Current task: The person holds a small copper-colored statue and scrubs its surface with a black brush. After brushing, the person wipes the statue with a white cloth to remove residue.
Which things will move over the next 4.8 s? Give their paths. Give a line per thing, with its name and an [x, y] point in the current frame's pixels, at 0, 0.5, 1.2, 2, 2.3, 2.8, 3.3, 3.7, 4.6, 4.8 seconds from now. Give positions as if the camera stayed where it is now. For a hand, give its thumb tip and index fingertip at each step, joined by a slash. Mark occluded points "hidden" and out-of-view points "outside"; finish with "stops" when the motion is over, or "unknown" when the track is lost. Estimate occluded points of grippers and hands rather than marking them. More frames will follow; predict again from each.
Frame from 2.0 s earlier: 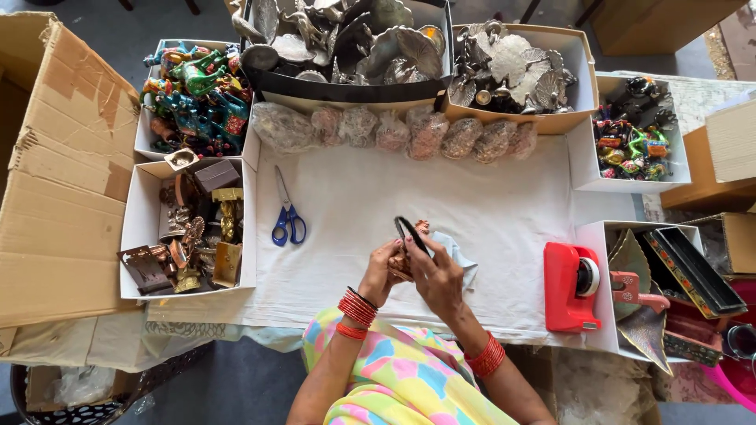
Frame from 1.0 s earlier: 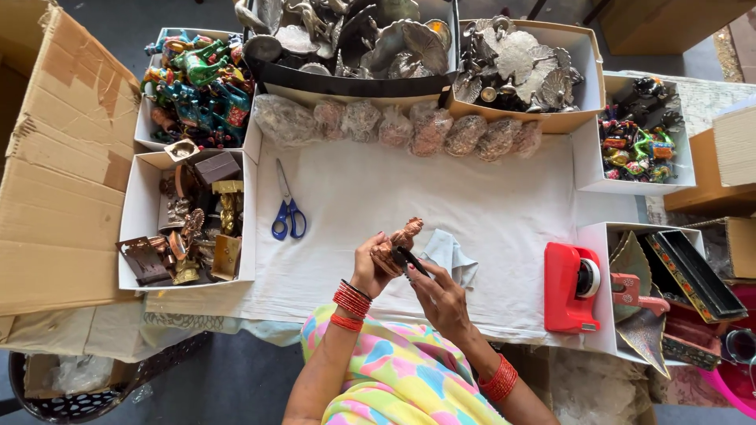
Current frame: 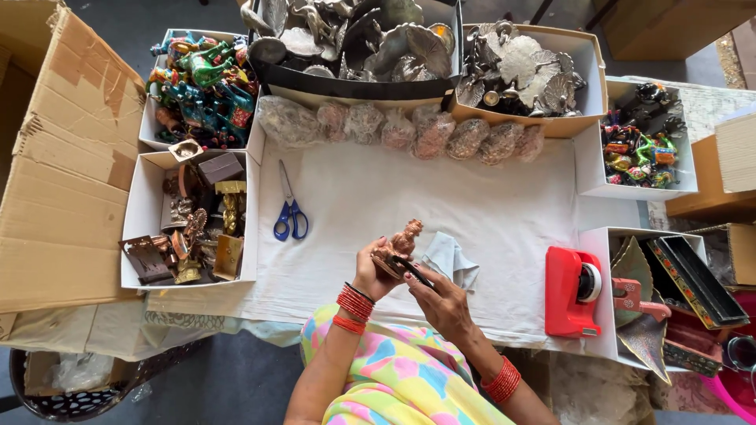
copper-colored statue: [398, 248] [400, 244] [401, 244] [401, 260] [402, 251] [396, 242] [399, 244] [404, 243] [420, 254] [403, 238]
black brush: [412, 272] [408, 270] [418, 267] [412, 249] [424, 242] [417, 245] [415, 250] [425, 237] [439, 215] [426, 236]
left hand: [383, 238]/[405, 238] [384, 236]/[405, 234] [385, 234]/[409, 234] [391, 239]/[405, 246] [388, 237]/[396, 247] [379, 230]/[396, 233] [390, 239]/[403, 234] [396, 242]/[411, 233] [412, 250]/[428, 244] [394, 236]/[410, 226]
right hand: [412, 291]/[408, 276] [412, 288]/[403, 275] [419, 281]/[415, 268] [415, 264]/[405, 249] [423, 254]/[419, 241] [417, 263]/[417, 251] [416, 267]/[419, 250] [426, 251]/[430, 234] [444, 226]/[448, 209] [426, 251]/[431, 234]

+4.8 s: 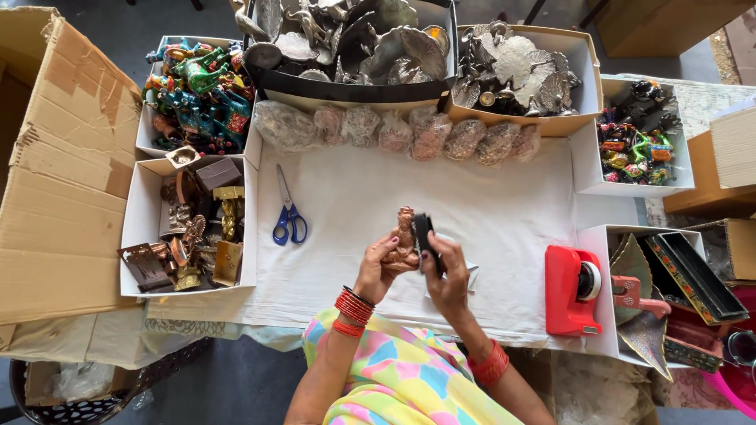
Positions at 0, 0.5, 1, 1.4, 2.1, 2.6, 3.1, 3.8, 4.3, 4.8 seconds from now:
copper-colored statue: [403, 241] [402, 246] [405, 266] [412, 275] [409, 273] [401, 252] [402, 236] [400, 231] [401, 228] [393, 229]
black brush: [425, 238] [428, 235] [442, 242] [434, 249] [438, 247] [432, 239] [425, 244] [426, 245] [419, 255] [407, 259]
left hand: [394, 239]/[409, 229] [393, 242]/[409, 235] [399, 258]/[411, 263] [406, 267]/[417, 273] [409, 260]/[420, 271] [392, 246]/[407, 246] [391, 232]/[407, 222] [390, 228]/[404, 219] [396, 231]/[401, 219] [376, 229]/[393, 223]
right hand: [426, 253]/[430, 236] [431, 249]/[434, 231] [457, 251]/[445, 236] [451, 254]/[434, 242] [457, 252]/[438, 241] [444, 250]/[444, 228] [425, 261]/[431, 243] [425, 259]/[429, 239] [417, 269]/[424, 248] [406, 274]/[411, 251]

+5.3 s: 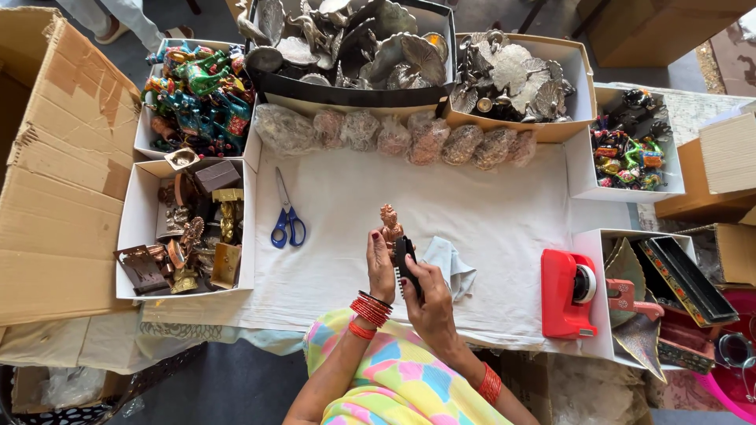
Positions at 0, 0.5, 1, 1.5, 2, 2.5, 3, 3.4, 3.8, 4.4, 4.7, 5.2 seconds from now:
copper-colored statue: [391, 231] [398, 234] [397, 242] [403, 249] [397, 249] [396, 247] [400, 247] [405, 252] [404, 260] [386, 242] [394, 244] [420, 258]
black brush: [405, 264] [400, 257] [422, 260] [423, 266] [419, 266] [421, 265] [422, 262] [417, 242] [416, 240] [439, 268] [440, 275] [456, 255]
left hand: [375, 233]/[395, 230] [370, 232]/[397, 233] [357, 229]/[403, 234] [354, 232]/[407, 244] [346, 233]/[401, 243] [347, 231]/[402, 241] [351, 230]/[404, 240] [364, 232]/[409, 251] [372, 234]/[414, 257] [350, 232]/[387, 231] [365, 236]/[397, 232] [394, 255]/[421, 246]
right hand: [406, 281]/[408, 257] [406, 280]/[400, 259] [428, 280]/[422, 261] [428, 283]/[419, 267] [426, 284]/[416, 267] [427, 282]/[417, 265] [426, 278]/[417, 264] [423, 257]/[413, 241] [420, 255]/[410, 241] [445, 283]/[451, 262] [450, 285]/[459, 265] [457, 269]/[457, 255]

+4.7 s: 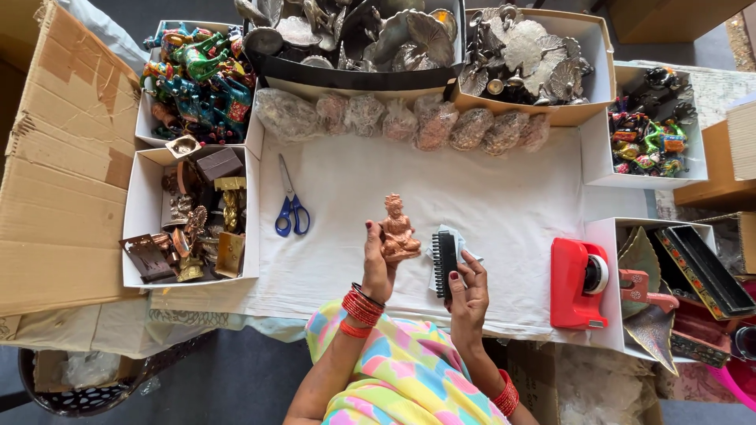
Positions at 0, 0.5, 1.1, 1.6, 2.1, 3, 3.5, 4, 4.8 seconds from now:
copper-colored statue: [397, 231] [423, 248] [407, 227] [398, 213] [407, 216] [407, 218] [415, 212] [417, 222] [414, 221]
black brush: [444, 263] [461, 244] [491, 227] stops
bluish-white cloth: [452, 253] [452, 253] [448, 235] [428, 206] [445, 190] [449, 188] [439, 197] [457, 195] [470, 181]
left hand: [368, 224]/[400, 219] [395, 246]/[424, 236] [383, 225]/[407, 217] [393, 221]/[400, 212] [403, 225]/[406, 216] [400, 223]/[404, 213] [404, 222]/[409, 207] [401, 223]/[412, 213] [390, 219]/[409, 211]
right hand: [454, 274]/[464, 253] [462, 257]/[462, 243] [437, 264]/[448, 232] [442, 262]/[437, 221] [432, 248]/[432, 223] [440, 240]/[430, 222] [428, 257]/[416, 246] [451, 228]/[447, 219] [448, 242]/[447, 223]

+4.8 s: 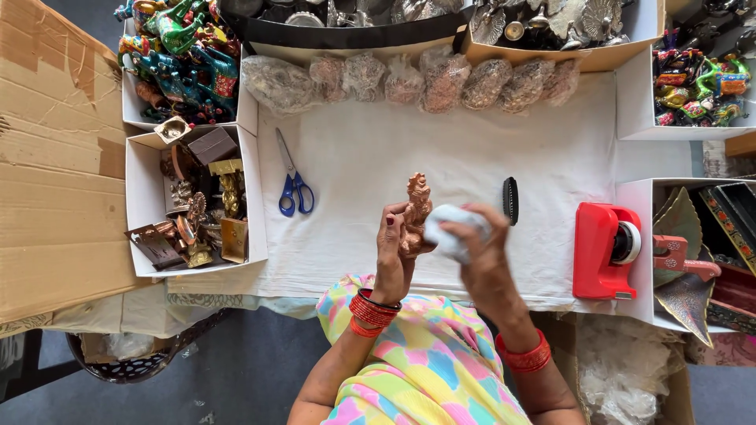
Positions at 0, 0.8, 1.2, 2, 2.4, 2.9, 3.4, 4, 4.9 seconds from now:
copper-colored statue: [416, 216] [422, 205] [426, 204] [429, 181] [431, 187] [428, 185] [433, 195] [436, 200] [433, 206]
bluish-white cloth: [454, 229] [415, 230] [422, 220] [451, 188] [461, 195] [450, 205] [469, 203] [464, 186] [463, 186]
left hand: [388, 216]/[410, 204] [404, 222]/[413, 210] [406, 213]/[419, 206] [407, 173]/[425, 174] [419, 181]/[428, 176] [412, 177]/[425, 177] [420, 186]/[431, 183] [430, 194]/[437, 191] [432, 206]/[439, 196]
right hand: [455, 239]/[452, 222] [427, 243]/[413, 234] [434, 232]/[419, 228] [457, 186]/[451, 171] [461, 183]/[463, 168] [457, 208]/[455, 193] [464, 197]/[472, 185] [471, 204]/[465, 187] [478, 202]/[462, 188]

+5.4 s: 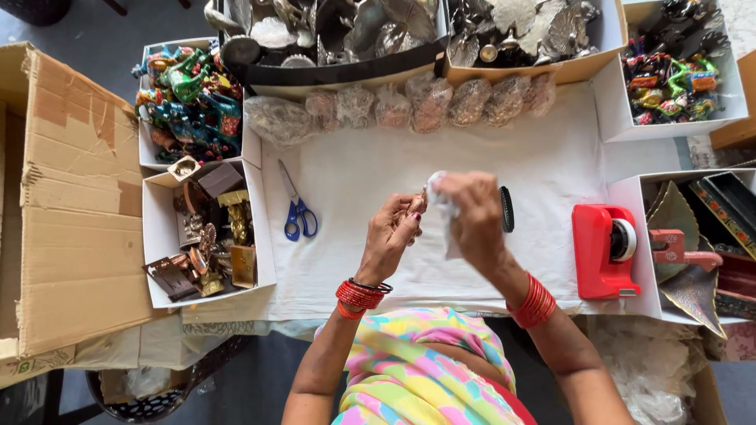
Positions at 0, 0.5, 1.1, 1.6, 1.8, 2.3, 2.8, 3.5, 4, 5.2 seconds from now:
copper-colored statue: [415, 210] [411, 210] [400, 203] [391, 197] [391, 198] [395, 197] [396, 208] [394, 201] [399, 201] [402, 206]
bluish-white cloth: [443, 209] [429, 210] [414, 243] [411, 234] [410, 239] [415, 234] [463, 228] [433, 229] [427, 232] [433, 236]
left hand: [414, 217]/[420, 205] [411, 214]/[417, 204] [386, 198]/[398, 195] [375, 194]/[386, 188] [377, 199]/[386, 190] [381, 200]/[390, 190] [362, 204]/[391, 199] [379, 202]/[386, 189] [387, 204]/[393, 191] [397, 206]/[399, 193]
right hand: [449, 208]/[431, 194] [446, 208]/[430, 194] [420, 254]/[411, 232] [420, 243]/[409, 226] [417, 243]/[404, 228] [428, 236]/[416, 221] [475, 212]/[466, 195] [433, 237]/[426, 218] [434, 242]/[423, 224] [441, 229]/[436, 205]

